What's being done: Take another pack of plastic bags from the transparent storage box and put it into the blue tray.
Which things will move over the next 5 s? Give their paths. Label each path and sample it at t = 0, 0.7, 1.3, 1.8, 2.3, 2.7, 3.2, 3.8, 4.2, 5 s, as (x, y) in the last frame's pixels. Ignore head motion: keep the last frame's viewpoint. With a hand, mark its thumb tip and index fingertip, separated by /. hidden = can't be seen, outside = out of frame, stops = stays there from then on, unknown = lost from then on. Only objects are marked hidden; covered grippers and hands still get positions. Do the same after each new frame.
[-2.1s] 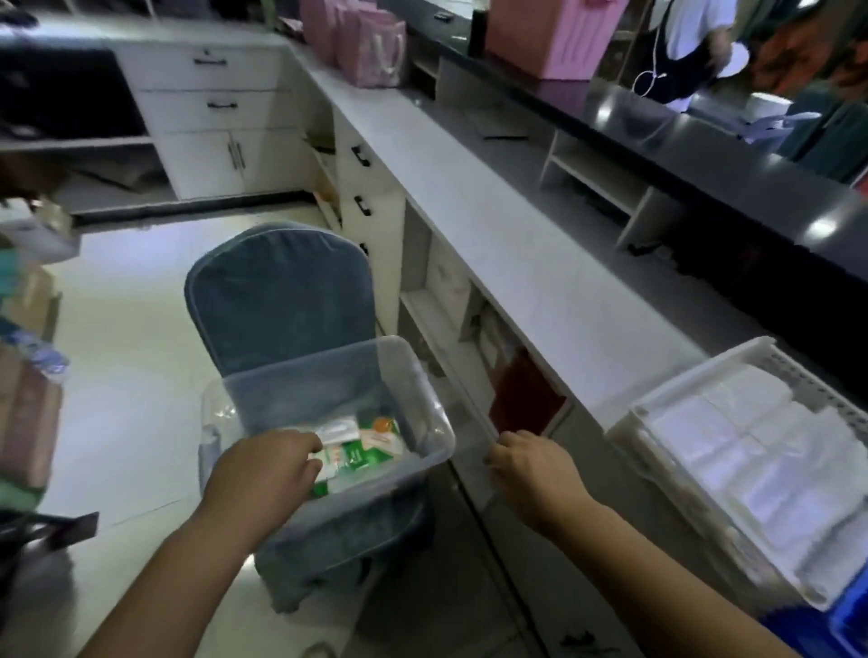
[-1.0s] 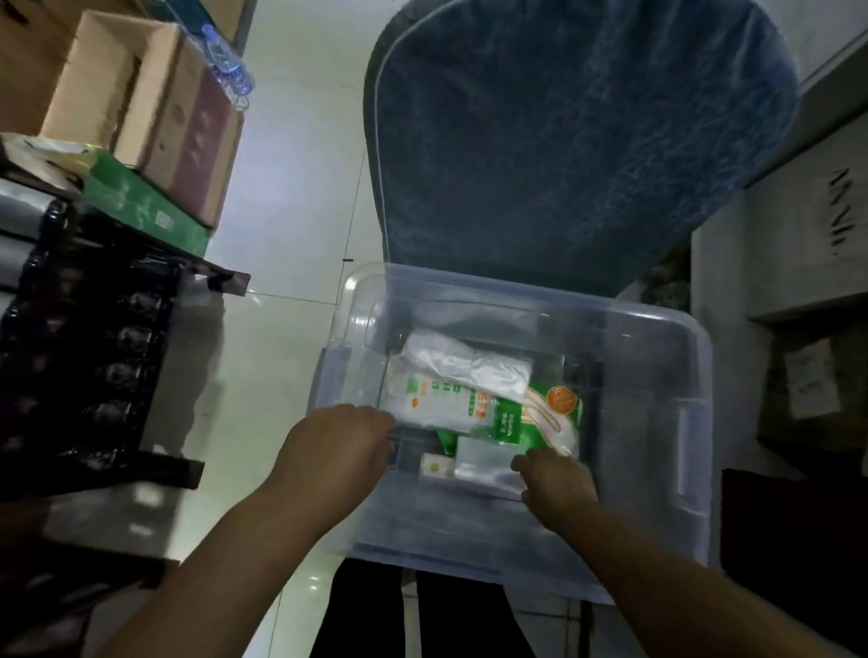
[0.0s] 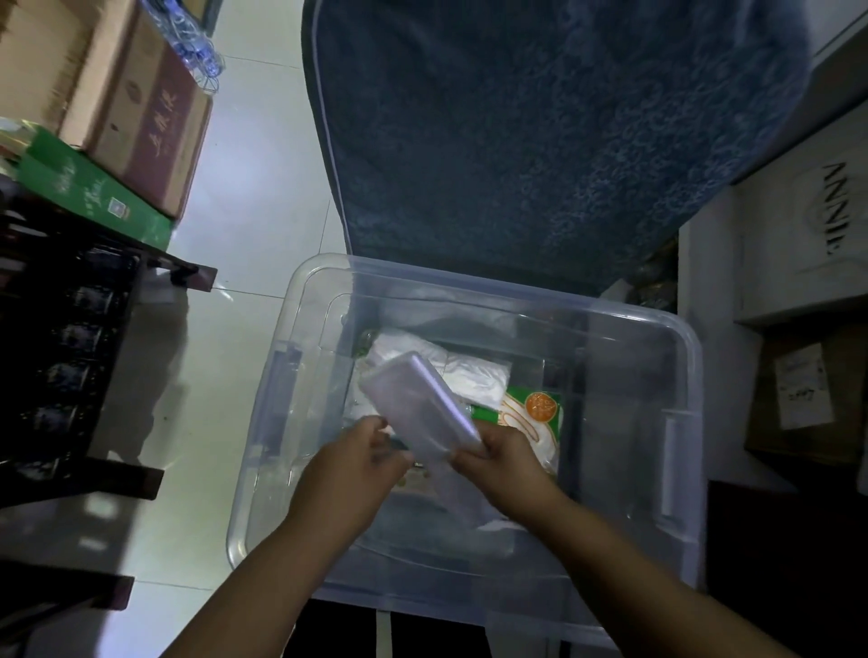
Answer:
folded pack of plastic bags: (431, 431) (315, 386) (300, 390) (276, 446) outside hidden hidden hidden hidden hidden
folded pack of plastic bags: (454, 369) (454, 369) (426, 362) (431, 409) outside hidden hidden hidden hidden hidden
left hand: (411, 451)/(405, 437) (317, 368)/(307, 363) (295, 368)/(289, 363) (250, 391)/(258, 368) (358, 639)/(463, 643) unknown
right hand: (452, 455)/(440, 443) (449, 395)/(445, 366) (453, 385)/(444, 362) (419, 442)/(410, 410) outside unknown

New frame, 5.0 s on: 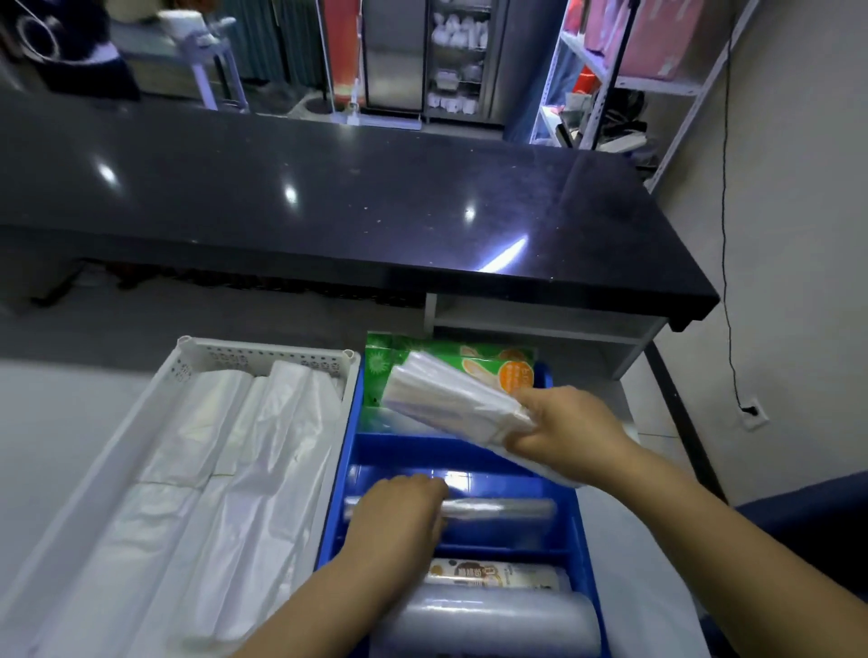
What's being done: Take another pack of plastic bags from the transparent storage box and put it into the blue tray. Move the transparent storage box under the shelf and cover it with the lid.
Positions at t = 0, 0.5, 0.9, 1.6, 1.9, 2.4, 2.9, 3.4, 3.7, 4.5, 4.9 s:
folded pack of plastic bags: (468, 418) (431, 489) (438, 488) (453, 471) (450, 472) (437, 495) stops
folded pack of plastic bags: (475, 404) (436, 470) (438, 462) (454, 454) (451, 455) (441, 472) stops
flat pack of clear plastic bags: (458, 511) (454, 525) (456, 524) (453, 514) (454, 514) (436, 526) stops
left hand: (447, 505)/(452, 497) (438, 519)/(439, 513) (438, 515)/(444, 514) (368, 557)/(392, 520) (375, 540)/(397, 512) (351, 537)/(353, 519) outside unknown
right hand: (497, 439)/(497, 420) (470, 494)/(470, 482) (469, 473)/(453, 438) (492, 493)/(498, 491) (503, 498)/(498, 486) (437, 501)/(432, 487) outside outside outside outside outside

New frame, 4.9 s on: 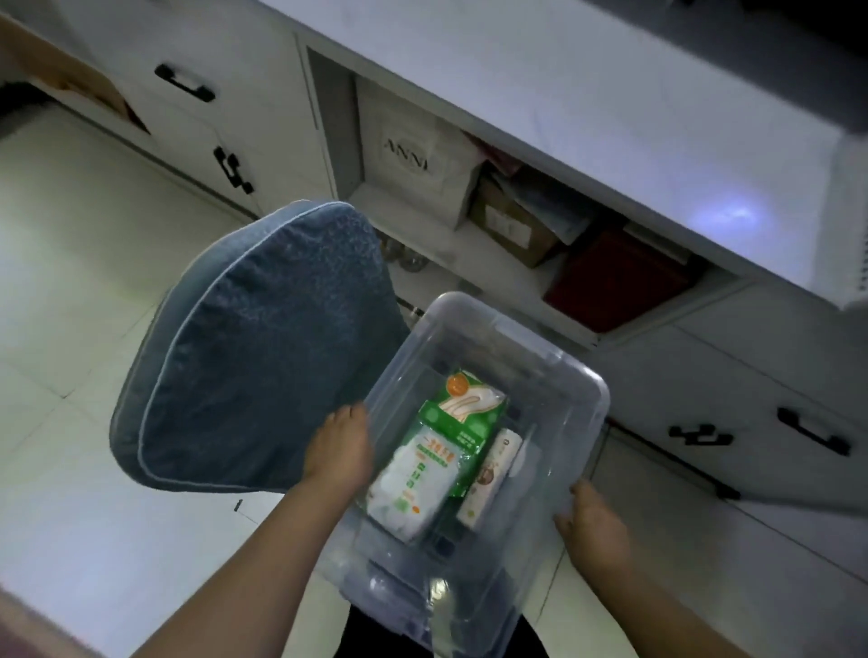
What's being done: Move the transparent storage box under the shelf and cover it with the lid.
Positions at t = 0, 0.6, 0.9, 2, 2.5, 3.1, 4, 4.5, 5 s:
transparent storage box: (464, 475) (479, 508) (569, 583) outside outside outside outside outside outside
left hand: (358, 439)/(357, 405) (420, 442)/(412, 443) (546, 526)/(537, 517) outside outside outside outside outside outside
right hand: (557, 513)/(565, 492) (608, 567)/(609, 566) outside outside outside outside outside outside outside

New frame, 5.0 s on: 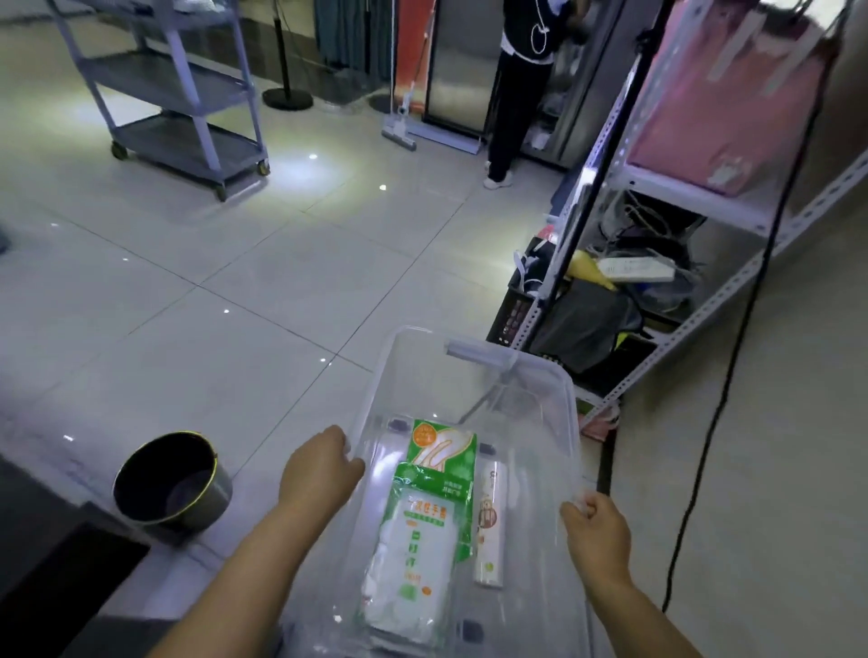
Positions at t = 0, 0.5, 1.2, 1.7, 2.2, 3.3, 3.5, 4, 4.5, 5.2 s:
transparent storage box: (454, 502) (442, 341) (397, 202) (415, 148) (467, 157) (481, 237) stops
transparent box lid: hidden hidden (541, 249) (541, 249) (541, 249) (541, 249) (541, 249) (541, 249) (552, 252) (526, 228)
left hand: (349, 457)/(341, 455) (366, 305)/(364, 302) (344, 187)/(337, 185) (374, 128)/(371, 128) (432, 142)/(432, 143) (453, 228)/(453, 227) (453, 232)/(452, 231) (479, 218)/(481, 221) (548, 214)/(544, 218) (502, 199)/(498, 197)
right hand: (568, 509)/(574, 518) (522, 347)/(522, 350) (454, 207)/(455, 203) (463, 162)/(462, 157) (504, 174)/(505, 166) (507, 249)/(511, 252) (508, 253)/(511, 255) (513, 222)/(519, 221) (541, 213)/(542, 208) (518, 232)/(518, 231)

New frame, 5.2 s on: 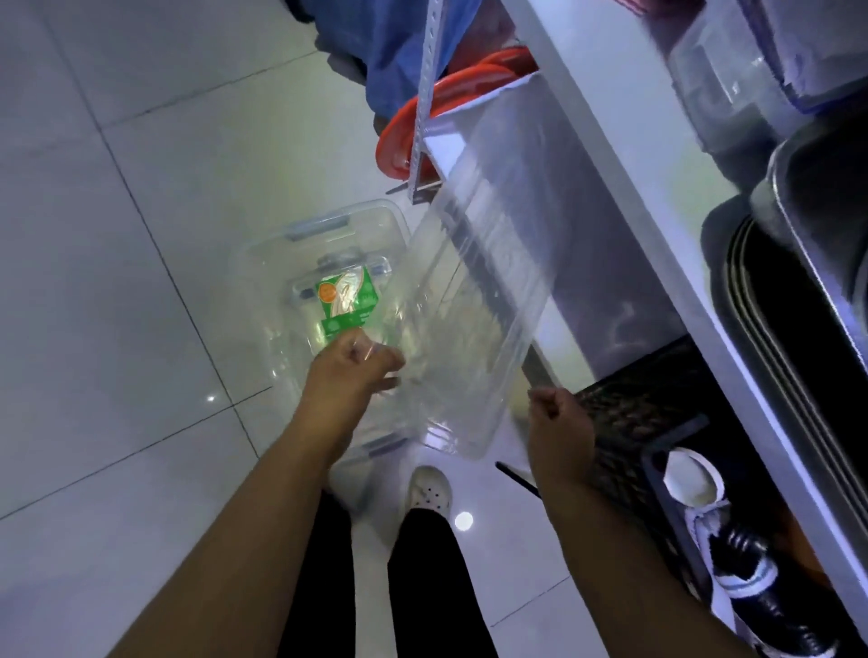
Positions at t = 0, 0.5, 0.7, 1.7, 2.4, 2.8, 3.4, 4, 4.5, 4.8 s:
transparent box lid: (468, 278) (349, 320) (349, 333) (360, 303) (350, 298) (348, 295) (345, 296) (345, 304) (359, 308) (359, 302)
left hand: (396, 356)/(379, 364) (255, 418)/(262, 425) (261, 425)/(277, 435) (338, 426)/(310, 412) (364, 417)/(354, 370) (365, 418)/(355, 373) (363, 412)/(349, 368) (309, 336)/(298, 298) (303, 219)/(287, 199) (303, 214)/(297, 193)
right hand: (536, 400)/(527, 389) (453, 364)/(455, 378) (439, 354)/(447, 363) (450, 327)/(463, 327) (398, 399)/(418, 405) (400, 398)/(419, 403) (388, 394)/(401, 410) (379, 338)/(413, 321) (320, 275)/(332, 235) (320, 275)/(331, 232)

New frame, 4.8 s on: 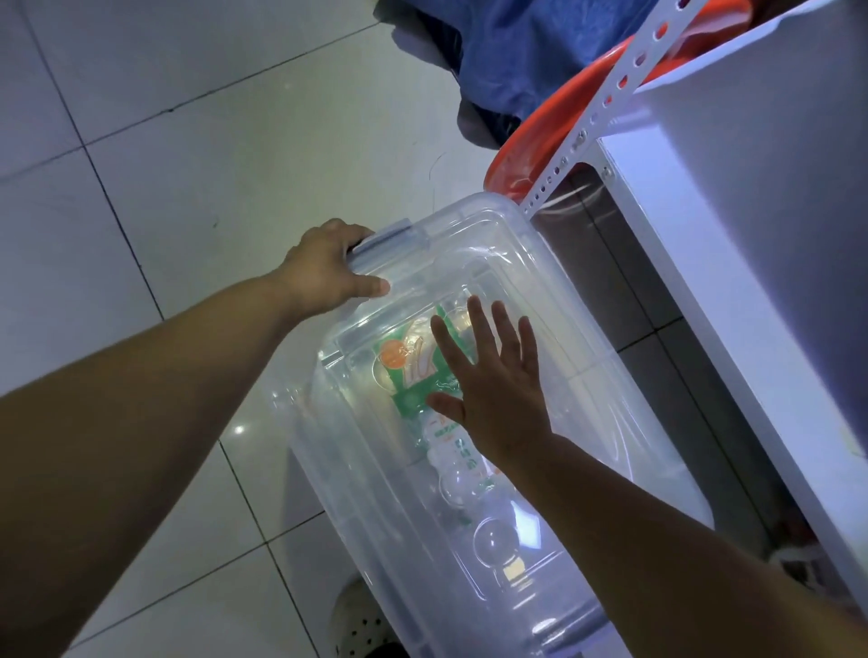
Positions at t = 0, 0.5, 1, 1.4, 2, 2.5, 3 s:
transparent storage box: (481, 434) (481, 434) (480, 488) outside hidden outside outside
transparent box lid: (488, 434) (469, 447) (480, 493) outside hidden outside outside
left hand: (393, 283)/(378, 244) (352, 413)/(311, 369) (392, 605)/(364, 611) outside unknown
right hand: (422, 390)/(441, 314) (539, 410)/(567, 352) (673, 498)/(681, 468) outside unknown

